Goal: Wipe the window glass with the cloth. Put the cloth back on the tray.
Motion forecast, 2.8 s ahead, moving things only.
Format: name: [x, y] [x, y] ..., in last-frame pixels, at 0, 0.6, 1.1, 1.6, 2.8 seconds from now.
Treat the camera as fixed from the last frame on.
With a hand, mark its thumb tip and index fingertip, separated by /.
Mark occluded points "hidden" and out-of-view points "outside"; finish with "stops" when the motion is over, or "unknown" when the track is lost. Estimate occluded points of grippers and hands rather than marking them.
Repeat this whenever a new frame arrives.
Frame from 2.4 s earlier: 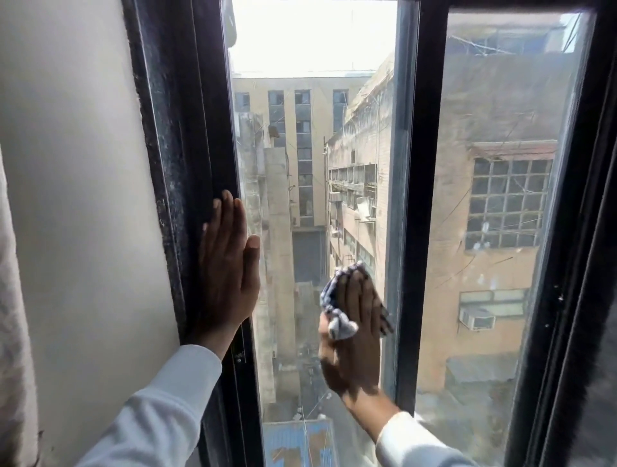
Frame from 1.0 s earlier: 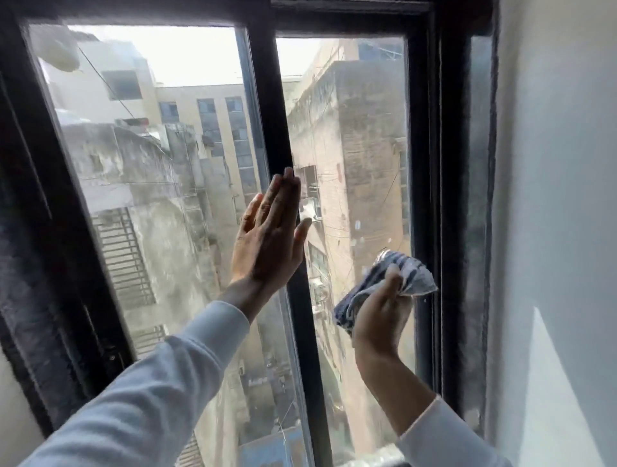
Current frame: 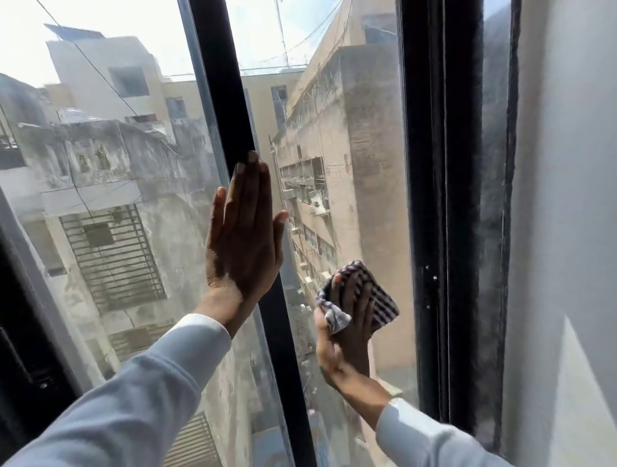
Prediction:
blue and white checkered cloth: [358, 298] [331, 209] [338, 276] [599, 269] outside
left hand: [275, 208]/[254, 163] [276, 212]/[252, 164] [308, 193]/[268, 162] [485, 103]/[493, 197] outside
right hand: [320, 305]/[342, 271] [291, 232]/[289, 208] [375, 231]/[333, 241] outside/[586, 215] outside

